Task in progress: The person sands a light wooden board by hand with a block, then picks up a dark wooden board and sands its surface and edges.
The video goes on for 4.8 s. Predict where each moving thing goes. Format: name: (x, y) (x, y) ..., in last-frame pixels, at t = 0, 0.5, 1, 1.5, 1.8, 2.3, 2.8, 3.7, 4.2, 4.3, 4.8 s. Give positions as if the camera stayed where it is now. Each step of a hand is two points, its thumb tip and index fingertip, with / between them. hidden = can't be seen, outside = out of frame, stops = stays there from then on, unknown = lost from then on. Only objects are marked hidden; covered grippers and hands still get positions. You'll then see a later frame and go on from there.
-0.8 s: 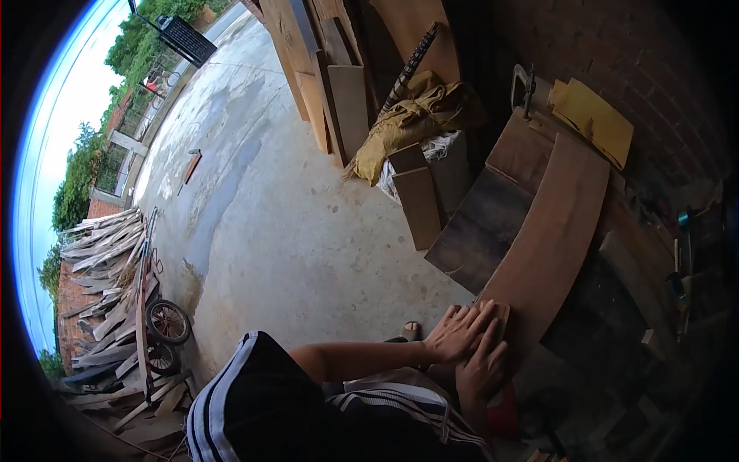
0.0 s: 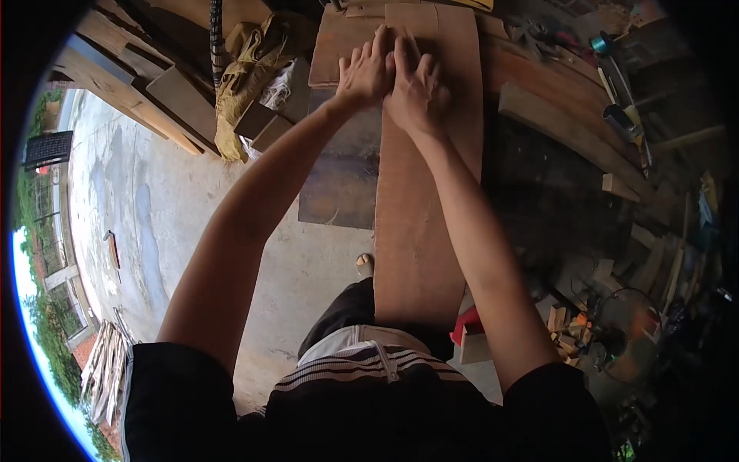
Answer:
long light wooden board: (425, 173) (425, 173) (425, 173) (425, 173) (425, 173) (425, 173) (425, 173) (425, 173) (431, 174) (431, 172) (437, 240)
wooden sanding block: (403, 55) (406, 197) (415, 226) (423, 255) (460, 75) (466, 132) (447, 142) (437, 265) (556, 179) stops
left hand: (396, 60)/(379, 29) (395, 213)/(384, 167) unknown
right hand: (392, 80)/(403, 42) (391, 225)/(398, 189) unknown

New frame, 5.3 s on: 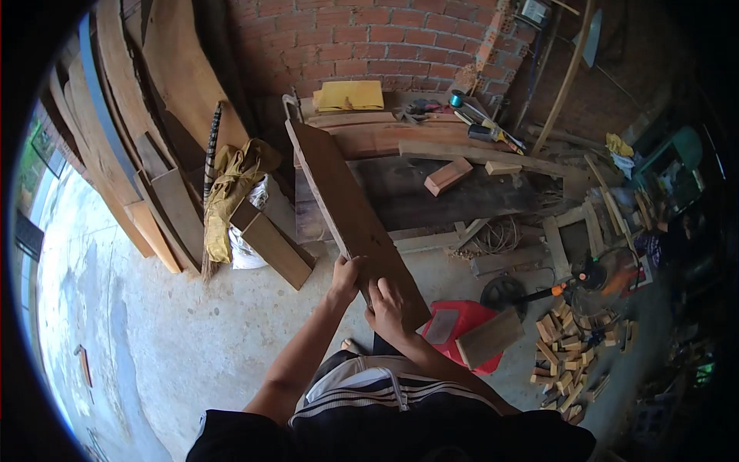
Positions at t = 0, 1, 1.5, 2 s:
long light wooden board: (356, 219) (365, 222) (358, 208) (364, 194)
left hand: (364, 256)/(364, 248) (360, 263)/(364, 260) (348, 263)/(351, 270) (357, 255)/(357, 263)
right hand: (369, 306)/(373, 285) (413, 278)/(411, 294) (404, 265)/(401, 281) (410, 258)/(406, 271)

